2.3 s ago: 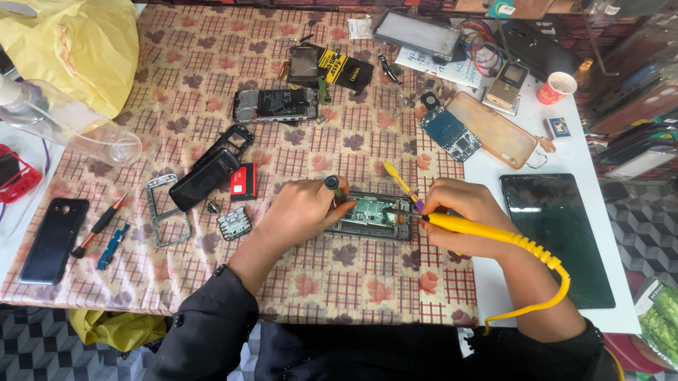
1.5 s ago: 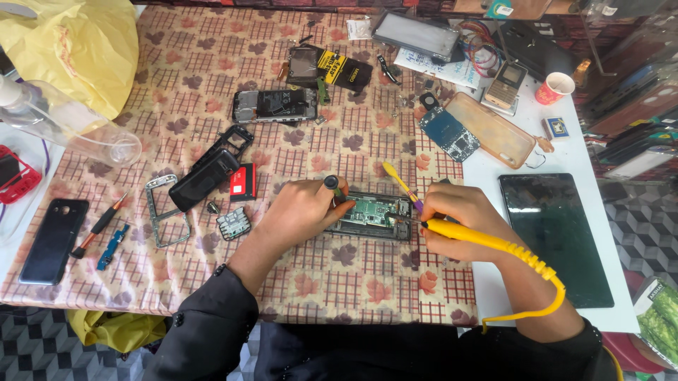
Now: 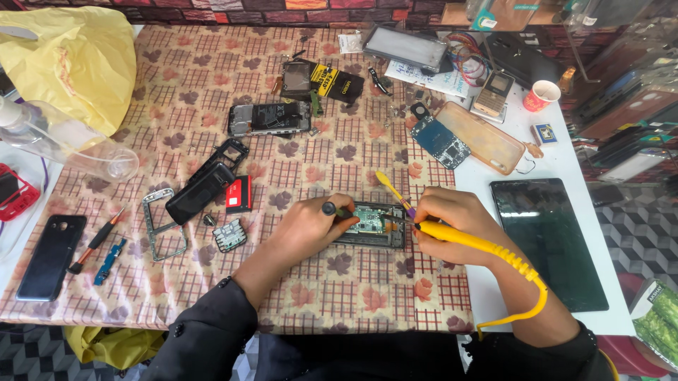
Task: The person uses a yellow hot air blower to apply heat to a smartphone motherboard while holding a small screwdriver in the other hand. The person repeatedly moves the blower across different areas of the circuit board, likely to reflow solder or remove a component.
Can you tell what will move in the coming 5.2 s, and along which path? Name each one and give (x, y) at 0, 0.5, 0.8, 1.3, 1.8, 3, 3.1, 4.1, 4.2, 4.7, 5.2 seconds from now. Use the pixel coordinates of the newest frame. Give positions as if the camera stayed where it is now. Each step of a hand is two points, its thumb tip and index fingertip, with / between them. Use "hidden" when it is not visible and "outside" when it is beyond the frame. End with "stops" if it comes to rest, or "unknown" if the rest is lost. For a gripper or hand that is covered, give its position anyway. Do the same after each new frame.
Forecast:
small green and black screwdriver: (339, 212) (338, 230) (337, 232) (337, 232) (335, 232) (333, 229) (334, 228) (319, 180) (317, 186) (322, 187) (325, 190)
left hand: (355, 219)/(347, 206) (358, 227)/(347, 215) (358, 228)/(347, 216) (357, 227)/(346, 216) (356, 228)/(345, 215) (354, 226)/(346, 212) (355, 227)/(346, 212) (333, 204)/(312, 155) (334, 202)/(305, 150) (333, 202)/(315, 161) (338, 203)/(315, 166)

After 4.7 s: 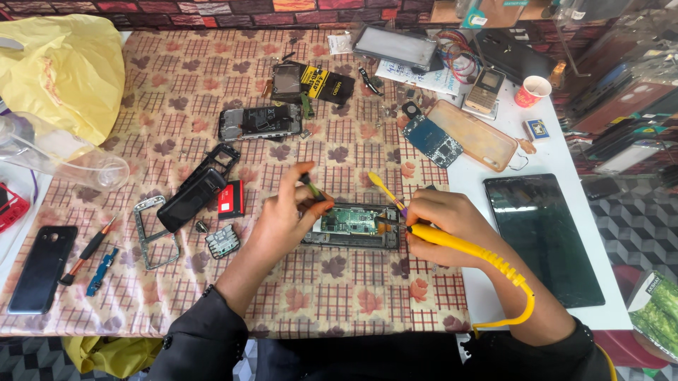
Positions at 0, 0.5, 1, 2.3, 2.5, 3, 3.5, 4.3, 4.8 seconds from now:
small green and black screwdriver: (314, 189) (317, 193) (318, 195) (336, 200) stops
left hand: (325, 205)/(306, 164) (330, 205)/(306, 169) (330, 205)/(305, 177) (337, 211)/(320, 186) stops
right hand: (412, 239)/(418, 225) (412, 239)/(418, 225) (410, 234)/(416, 221) (405, 242)/(410, 227) (403, 244)/(410, 228) (405, 241)/(412, 228) (407, 246)/(415, 233) (409, 242)/(417, 229) (406, 251)/(410, 237)

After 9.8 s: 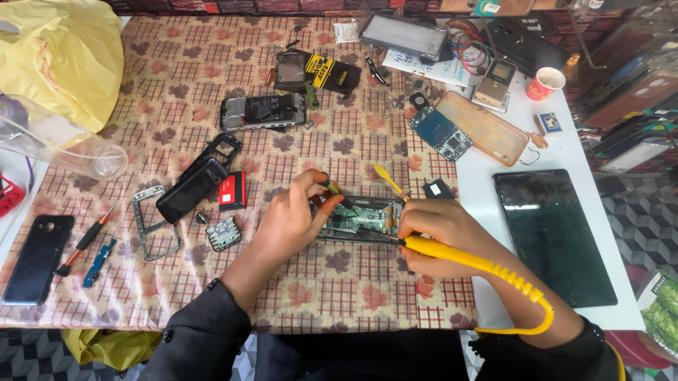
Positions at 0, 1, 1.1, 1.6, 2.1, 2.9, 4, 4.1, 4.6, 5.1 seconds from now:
yellow soldering iron: (436, 250) (440, 250) (444, 251) (445, 248) (445, 243) (428, 247) (429, 246) (427, 246) (428, 246) (414, 282)
right hand: (406, 253)/(411, 240) (412, 252)/(416, 239) (415, 252)/(419, 239) (417, 248)/(422, 235) (418, 241)/(422, 228) (396, 249)/(398, 233) (397, 248)/(400, 232) (394, 250)/(397, 234) (397, 248)/(400, 233) (384, 272)/(392, 262)

